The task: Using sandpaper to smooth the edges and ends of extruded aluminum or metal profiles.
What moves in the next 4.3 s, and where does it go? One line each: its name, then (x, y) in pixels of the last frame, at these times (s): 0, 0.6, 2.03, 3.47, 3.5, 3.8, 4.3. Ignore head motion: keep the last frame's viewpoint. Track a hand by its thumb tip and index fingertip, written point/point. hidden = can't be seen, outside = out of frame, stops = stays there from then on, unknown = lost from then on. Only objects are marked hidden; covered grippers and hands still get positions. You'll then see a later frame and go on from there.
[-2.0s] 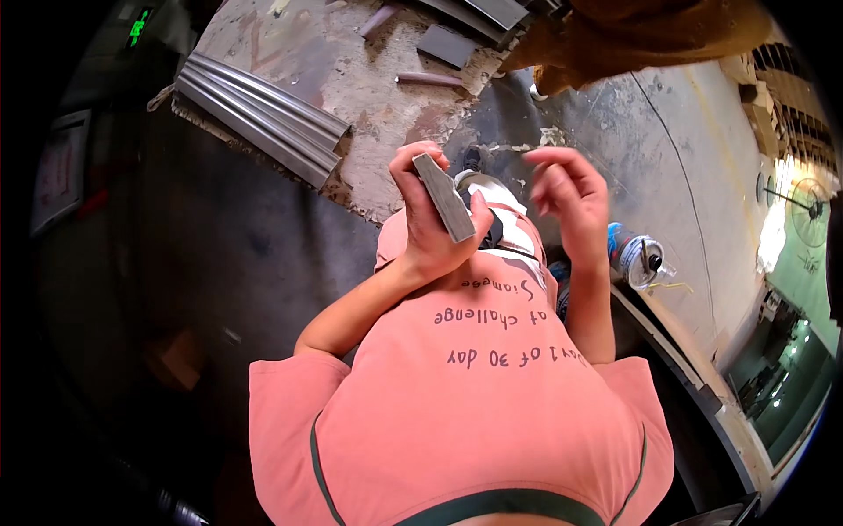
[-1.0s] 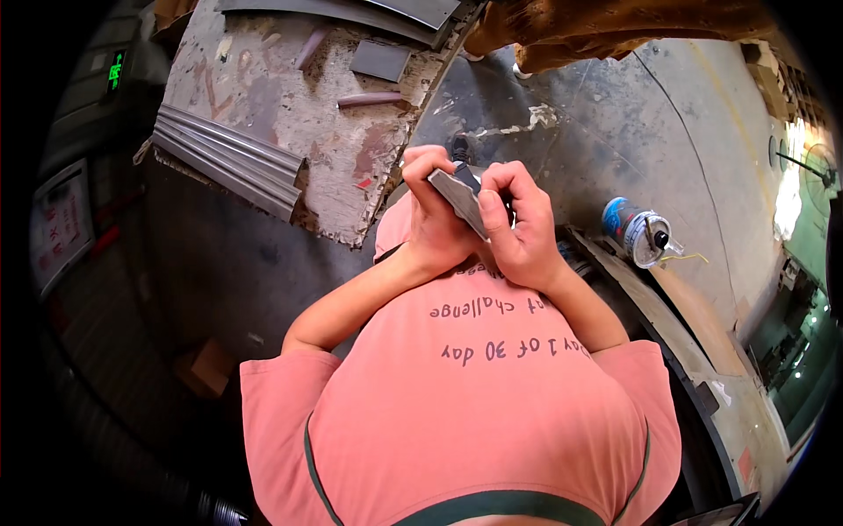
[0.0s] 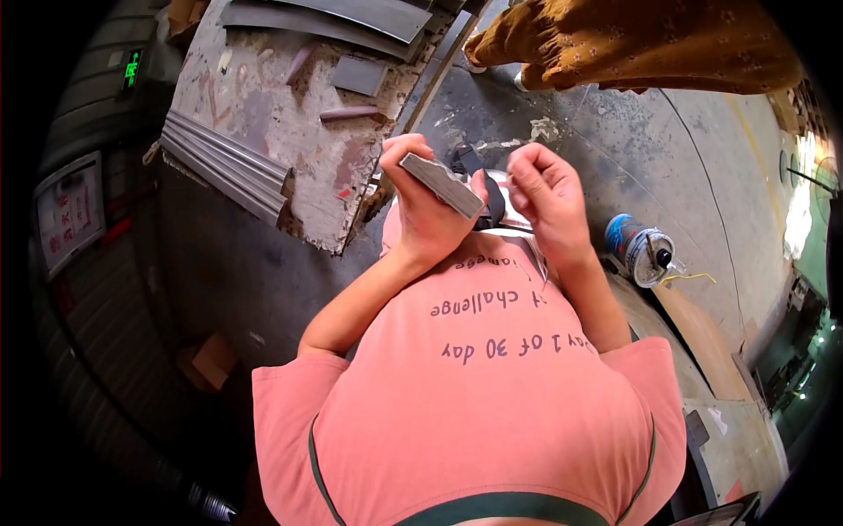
gray profile piece: (443, 185) (418, 191) (415, 218) (409, 202) stops
left hand: (478, 176)/(424, 150) (462, 180)/(402, 159) (470, 184)/(392, 184) (464, 185)/(384, 171) (465, 186)/(385, 170) (473, 188)/(385, 165) (483, 225)/(378, 160)
right hand: (515, 160)/(511, 172) (551, 140)/(550, 152) (466, 239)/(473, 224) (455, 234)/(457, 212) (454, 234)/(457, 211) (455, 229)/(457, 203) (449, 234)/(453, 208)

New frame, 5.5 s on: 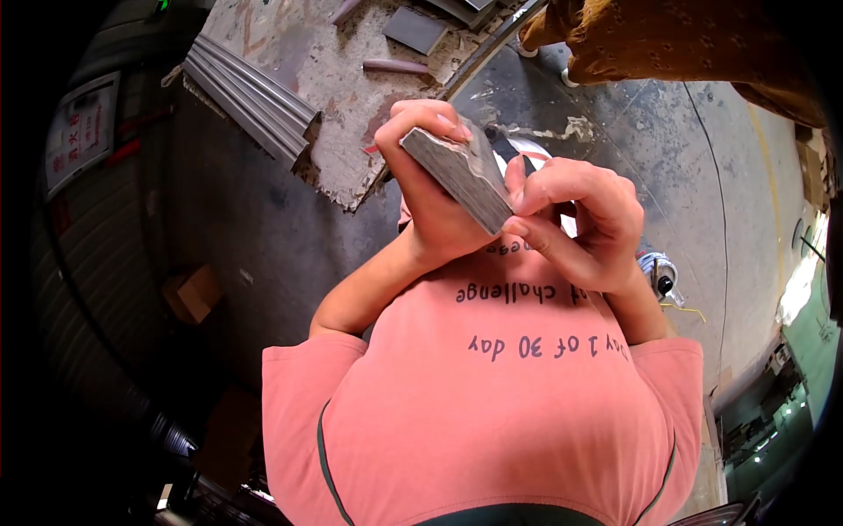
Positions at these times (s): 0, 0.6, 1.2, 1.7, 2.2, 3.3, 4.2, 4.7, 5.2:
gray profile piece: (460, 176) (453, 173) (453, 172) (453, 175) (487, 199) (519, 210) (527, 202) (519, 198) (511, 198)
left hand: (528, 168)/(442, 131) (520, 165)/(433, 128) (519, 168)/(435, 125) (523, 177)/(434, 128) (532, 183)/(471, 155) (554, 195)/(509, 171) (550, 190)/(519, 158) (549, 187)/(509, 161) (550, 199)/(501, 158)
right hand: (505, 223)/(525, 209) (497, 218)/(513, 204) (495, 217)/(501, 197) (498, 217)/(500, 199) (542, 220)/(543, 219) (563, 243)/(568, 232) (569, 236)/(573, 221) (564, 232)/(567, 223) (582, 215)/(576, 211)

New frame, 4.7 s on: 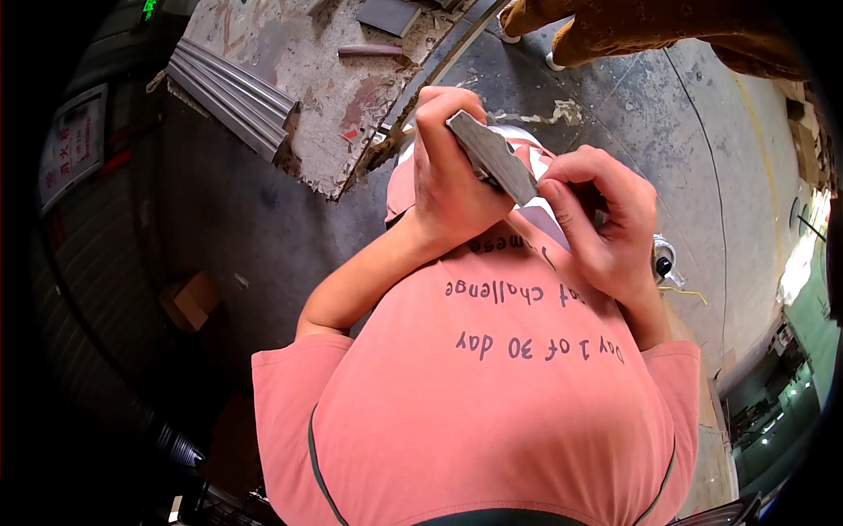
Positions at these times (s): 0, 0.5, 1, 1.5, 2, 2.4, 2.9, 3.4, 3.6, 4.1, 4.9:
gray profile piece: (494, 156) (485, 156) (499, 168) (497, 163) (461, 149) (461, 145) (460, 150) (462, 149) (460, 147) (411, 153) (303, 207)
left hand: (527, 147)/(477, 113) (529, 158)/(468, 110) (538, 180)/(486, 122) (514, 168)/(478, 112) (491, 145)/(442, 100) (494, 146)/(442, 98) (495, 147)/(441, 104) (497, 145)/(443, 102) (493, 143)/(442, 99) (451, 142)/(394, 118) (348, 195)/(266, 167)
right hand: (546, 189)/(547, 176) (562, 163)/(556, 162) (546, 207)/(552, 192) (539, 189)/(541, 180) (525, 138)/(527, 176) (539, 136)/(525, 154) (548, 116)/(533, 147) (564, 134)/(538, 150) (568, 116)/(558, 160) (517, 82)/(512, 77) (373, 49)/(363, 38)

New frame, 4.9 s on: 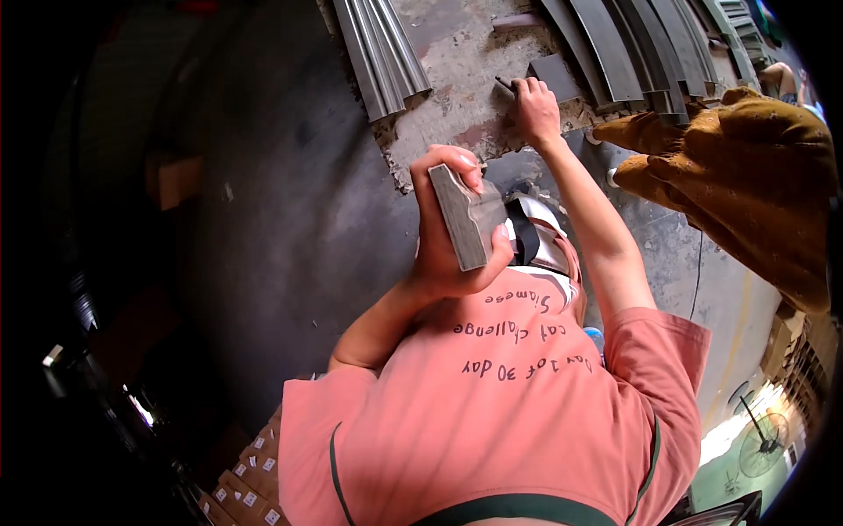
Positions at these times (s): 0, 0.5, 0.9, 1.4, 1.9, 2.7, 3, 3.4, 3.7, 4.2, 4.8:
gray profile piece: (462, 217) (442, 170) (409, 172) (374, 184) (377, 199) (374, 192) (372, 179) (371, 206) (372, 198) (373, 198) (382, 184)
rolled sandpaper: (511, 88) (409, 182) (292, 242) (193, 245) (217, 231) (231, 231) (239, 216) (224, 283) (249, 281) (258, 272) (296, 233)
left hand: (494, 230)/(466, 166) (469, 204)/(465, 118) (425, 227)/(443, 126) (388, 225)/(407, 131) (393, 229)/(419, 135) (386, 237)/(421, 129) (390, 231)/(434, 120) (411, 226)/(432, 143) (414, 213)/(420, 140) (410, 220)/(424, 154) (406, 203)/(424, 142)
right hand: (516, 96)/(515, 81) (486, 204)/(493, 163) (411, 229)/(401, 204) (365, 219)/(358, 193) (388, 189)/(382, 170) (401, 196)/(389, 174) (411, 172)/(405, 162) (402, 196)/(400, 186) (394, 199)/(394, 185) (409, 199)/(403, 186) (427, 174)/(431, 158)

